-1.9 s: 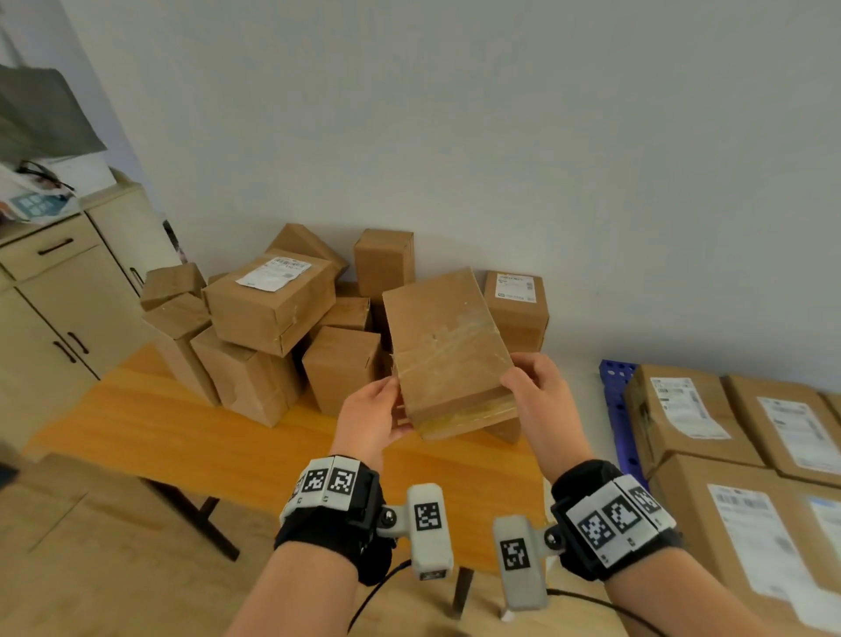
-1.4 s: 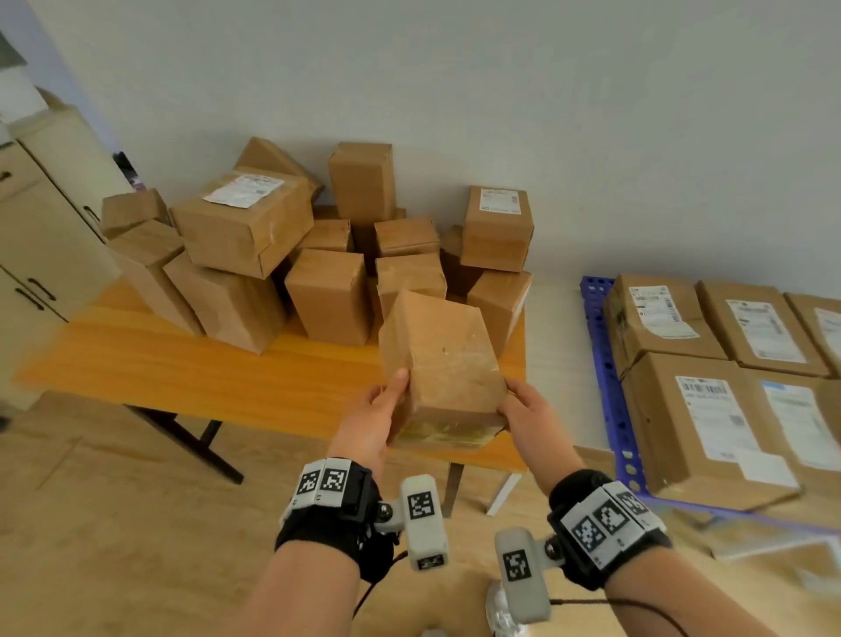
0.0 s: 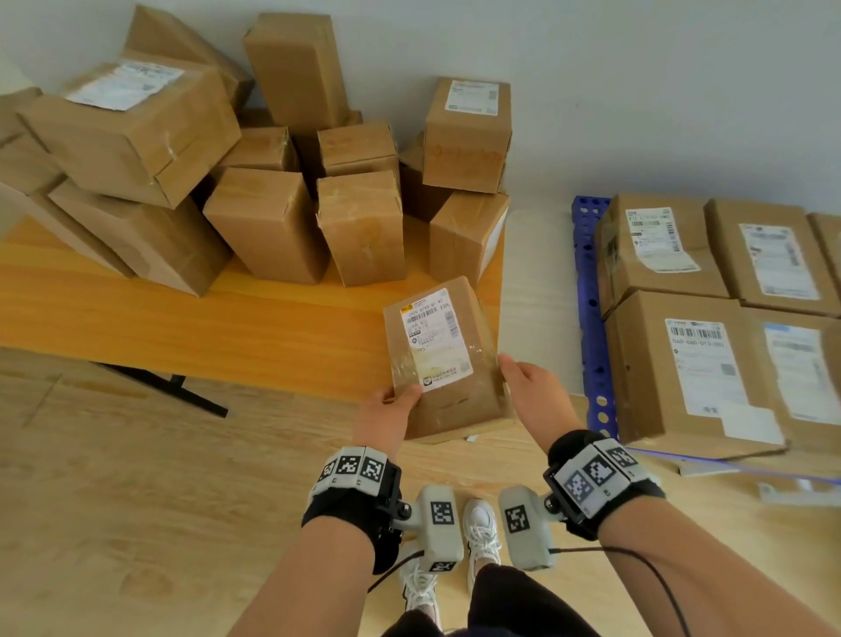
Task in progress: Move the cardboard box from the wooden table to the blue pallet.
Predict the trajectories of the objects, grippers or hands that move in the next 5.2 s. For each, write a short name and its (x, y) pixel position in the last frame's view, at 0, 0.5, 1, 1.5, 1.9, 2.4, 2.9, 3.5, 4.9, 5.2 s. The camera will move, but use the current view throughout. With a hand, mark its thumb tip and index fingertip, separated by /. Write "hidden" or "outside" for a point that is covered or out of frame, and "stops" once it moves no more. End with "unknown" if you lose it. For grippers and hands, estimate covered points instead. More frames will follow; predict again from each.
cardboard box with yellowish tape: (444, 357) (445, 365) (555, 307) (791, 280) outside outside outside outside outside outside
left hand: (418, 381)/(402, 387) (416, 388)/(406, 374) (516, 353)/(490, 312) (746, 316)/(713, 283) outside outside outside outside (786, 438)/(767, 381) (786, 434)/(763, 378)
right hand: (504, 355)/(493, 378) (466, 383)/(469, 380) (591, 340)/(596, 336) outside outside outside outside outside outside outside

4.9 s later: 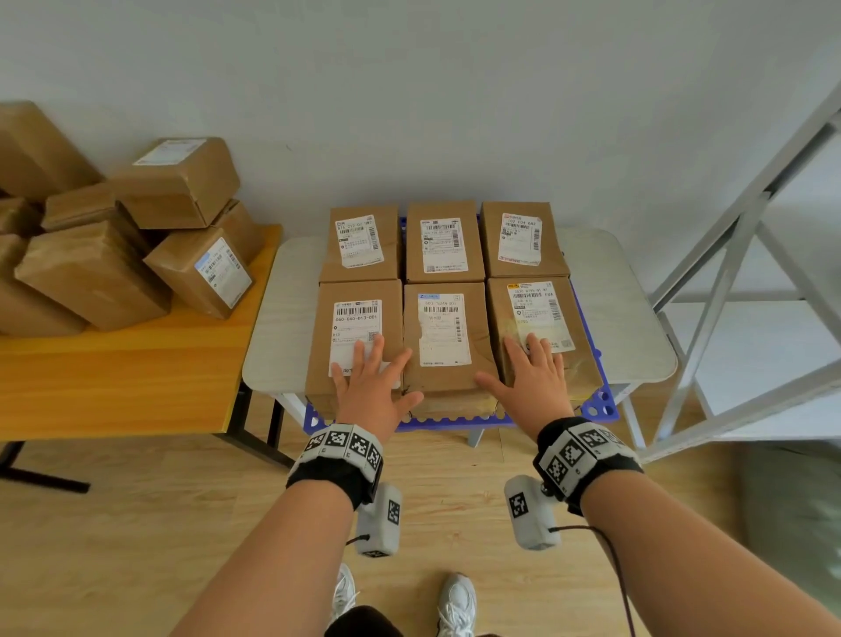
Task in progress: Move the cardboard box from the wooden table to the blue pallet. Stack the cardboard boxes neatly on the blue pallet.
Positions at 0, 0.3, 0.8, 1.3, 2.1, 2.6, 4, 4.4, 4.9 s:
cardboard box with yellowish tape: (543, 335) (542, 333) (532, 319) stops
left hand: (419, 391)/(409, 346) (420, 387)/(408, 344) (396, 291)/(381, 265) (418, 245)/(392, 216) (420, 256)/(399, 235) (408, 236)/(392, 223) outside outside outside
right hand: (479, 370)/(511, 333) (478, 366)/(510, 330) (501, 289)/(521, 266) (498, 236)/(514, 217) (491, 248)/(518, 231) (498, 246)/(517, 227) outside outside outside

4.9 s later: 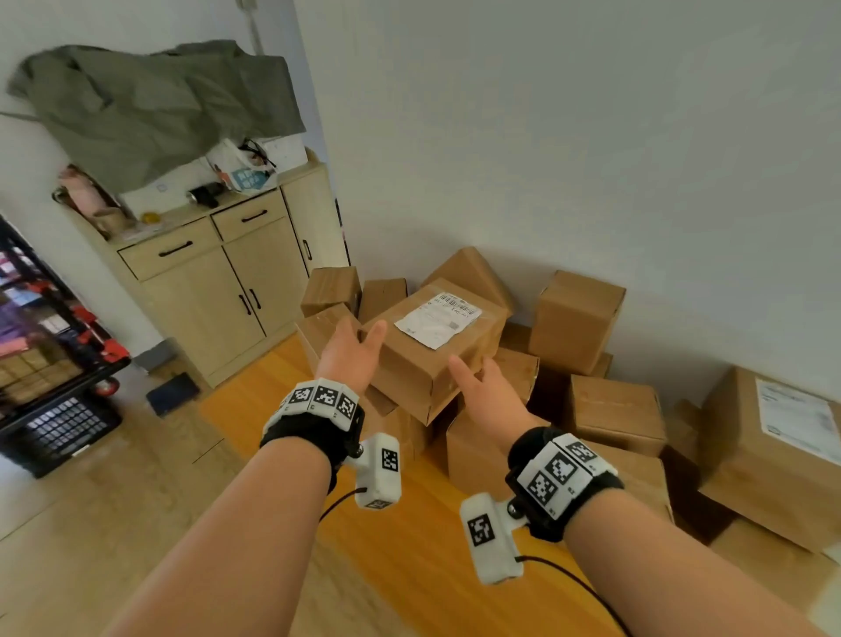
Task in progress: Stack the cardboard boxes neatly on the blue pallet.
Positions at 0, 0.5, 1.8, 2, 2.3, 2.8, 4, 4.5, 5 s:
cardboard box with wrinkled white label: (431, 344) (440, 339) outside outside outside outside outside stops
cardboard box with yellow-marked label: (394, 424) (394, 424) (394, 424) (394, 424) (394, 424) (394, 424) (394, 424) (394, 424) (382, 403)
left hand: (384, 320)/(352, 316) (403, 340)/(380, 340) outside outside outside outside (703, 570)/(649, 495) (356, 495)/(352, 458) (340, 383)/(347, 364)
right hand: (453, 355)/(475, 350) (447, 350)/(475, 335) outside outside outside outside outside (457, 505)/(482, 461) (398, 397)/(435, 374)

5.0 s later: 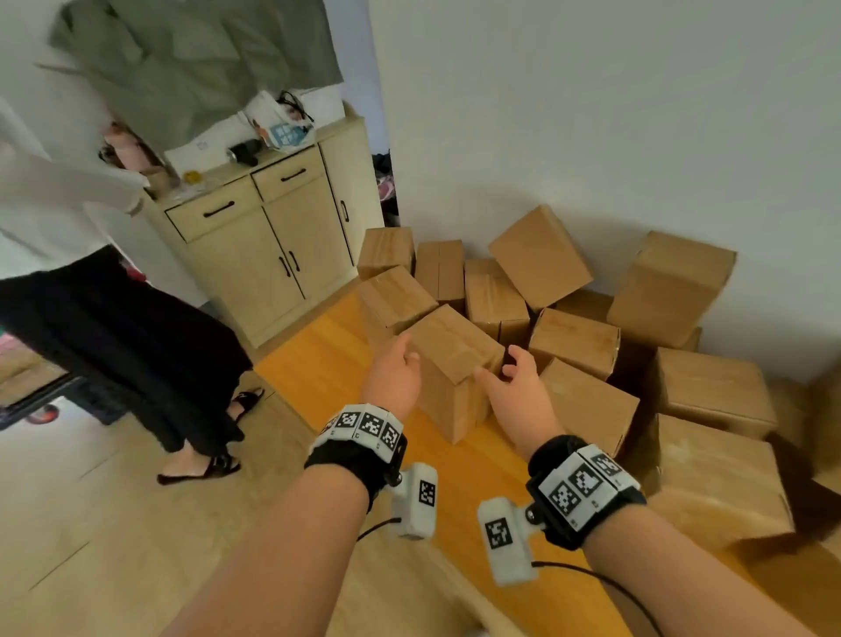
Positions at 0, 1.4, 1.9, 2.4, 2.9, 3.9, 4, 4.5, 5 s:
cardboard box with yellow-marked label: (453, 370) (441, 449) (442, 436) (508, 373) outside hidden hidden hidden outside
left hand: (416, 349)/(419, 329) (392, 451)/(385, 458) (383, 453)/(384, 440) (435, 406)/(440, 376) outside unknown
right hand: (478, 365)/(513, 342) (423, 474)/(459, 466) (420, 477)/(456, 461) (482, 454)/(540, 426) outside unknown

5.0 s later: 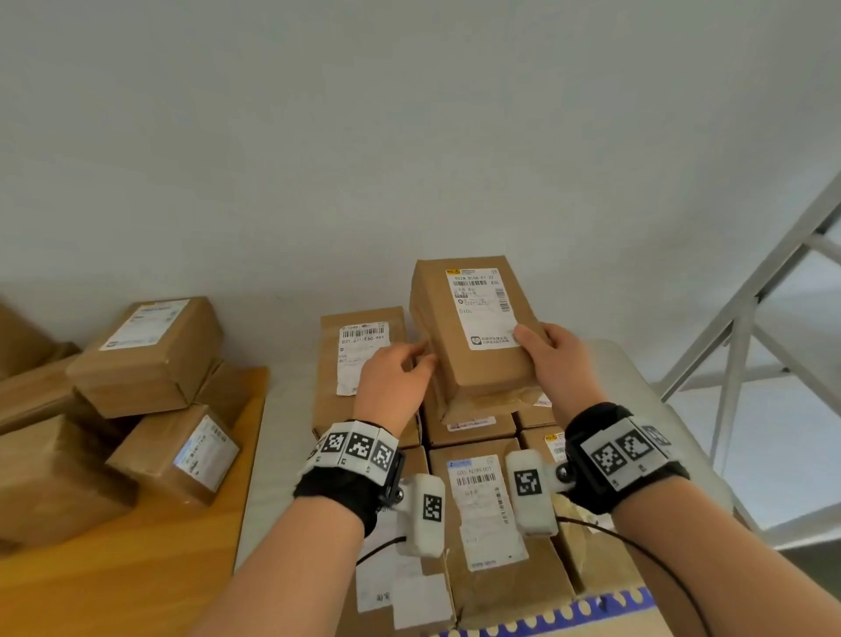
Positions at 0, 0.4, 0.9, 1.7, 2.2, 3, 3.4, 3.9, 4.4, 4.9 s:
cardboard box with yellow-marked label: (474, 331) (464, 361) (458, 362) (454, 348) stops
left hand: (434, 350)/(432, 343) (418, 379)/(415, 351) (437, 386)/(431, 359) (316, 379)/(322, 346) outside outside outside outside outside outside
right hand: (519, 324)/(519, 326) (498, 351)/(516, 346) (478, 358)/(491, 350) (427, 338)/(437, 304) outside/(23, 472) outside outside outside outside outside

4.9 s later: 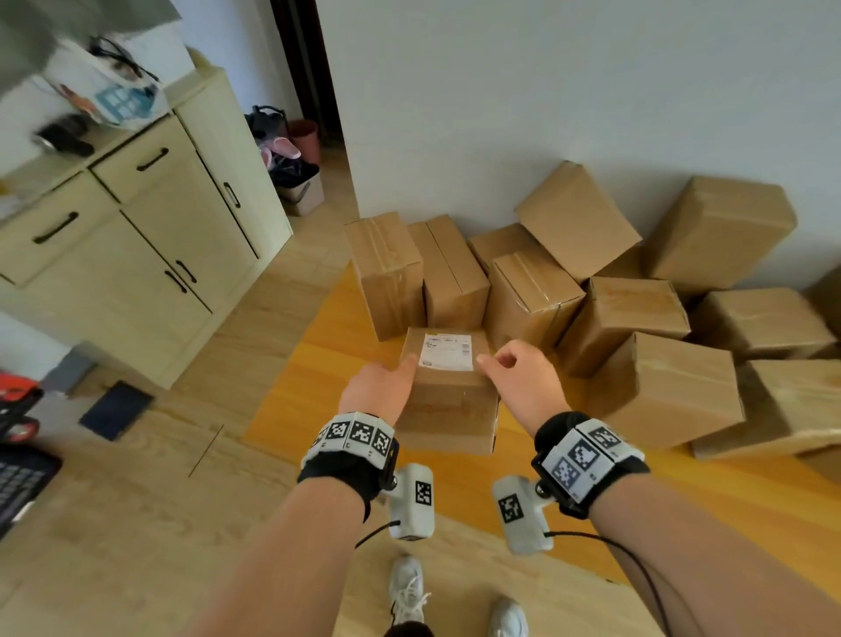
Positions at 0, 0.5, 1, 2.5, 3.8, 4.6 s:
cardboard box with yellow-marked label: (448, 387) (454, 413) (483, 358) outside outside outside
left hand: (417, 353)/(402, 387) (440, 440)/(424, 431) (496, 408)/(453, 382) outside outside outside
right hand: (481, 354)/(491, 368) (479, 434)/(490, 419) (537, 391)/(547, 354) unknown

